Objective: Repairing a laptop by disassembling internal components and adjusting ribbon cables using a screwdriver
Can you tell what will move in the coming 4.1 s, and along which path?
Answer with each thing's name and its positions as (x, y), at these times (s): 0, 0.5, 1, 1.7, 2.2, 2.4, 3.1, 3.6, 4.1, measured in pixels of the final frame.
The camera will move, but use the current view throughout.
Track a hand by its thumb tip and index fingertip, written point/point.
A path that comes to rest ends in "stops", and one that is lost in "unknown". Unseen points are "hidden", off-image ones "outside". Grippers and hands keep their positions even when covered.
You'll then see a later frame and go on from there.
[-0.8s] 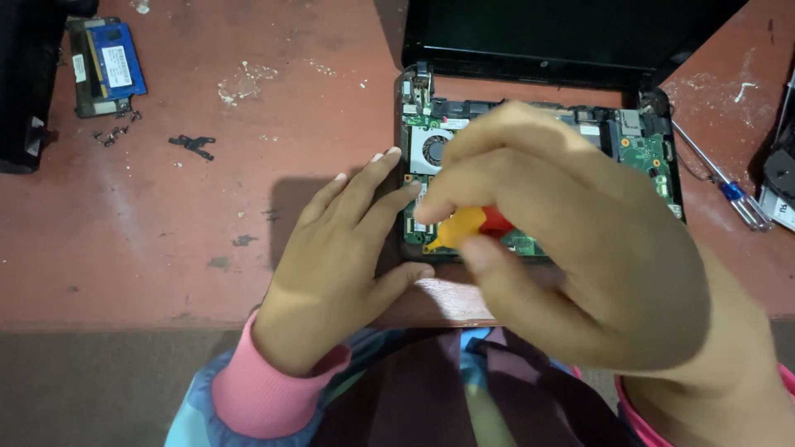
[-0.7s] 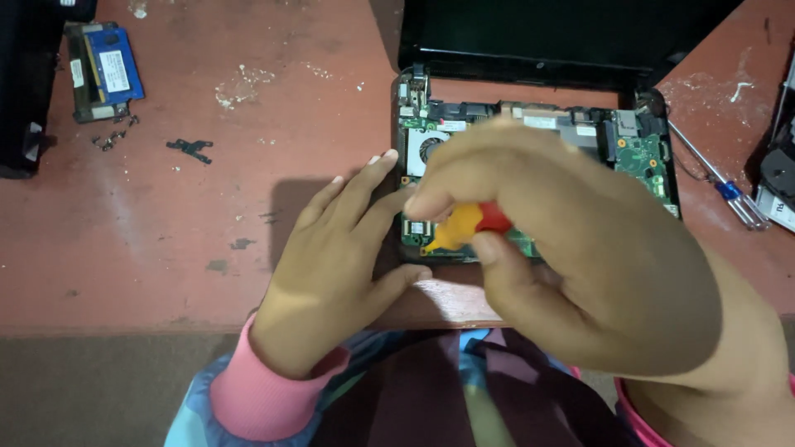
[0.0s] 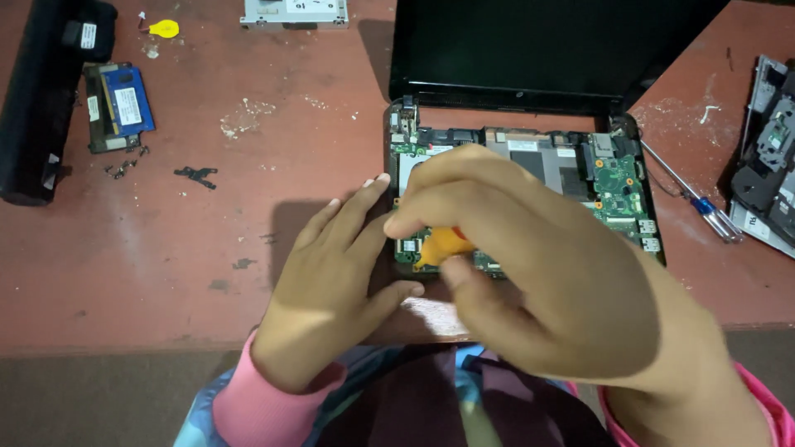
yellow and red screwdriver: (445, 245) (445, 256) (434, 244) (437, 251) (436, 258) (431, 253) (459, 237) (462, 236) (459, 247)
left hand: (414, 286)/(403, 211) (410, 290)/(403, 208) (423, 289)/(388, 191) (416, 295)/(393, 192) (424, 287)/(394, 192) (422, 291)/(396, 196) stops
right hand: (447, 249)/(394, 231) (404, 257)/(411, 255) (430, 247)/(396, 233) (440, 251)/(401, 231) (401, 276)/(412, 261) (445, 258)/(394, 236) (419, 233)/(455, 235) (438, 242)/(462, 219) (429, 227)/(436, 248)

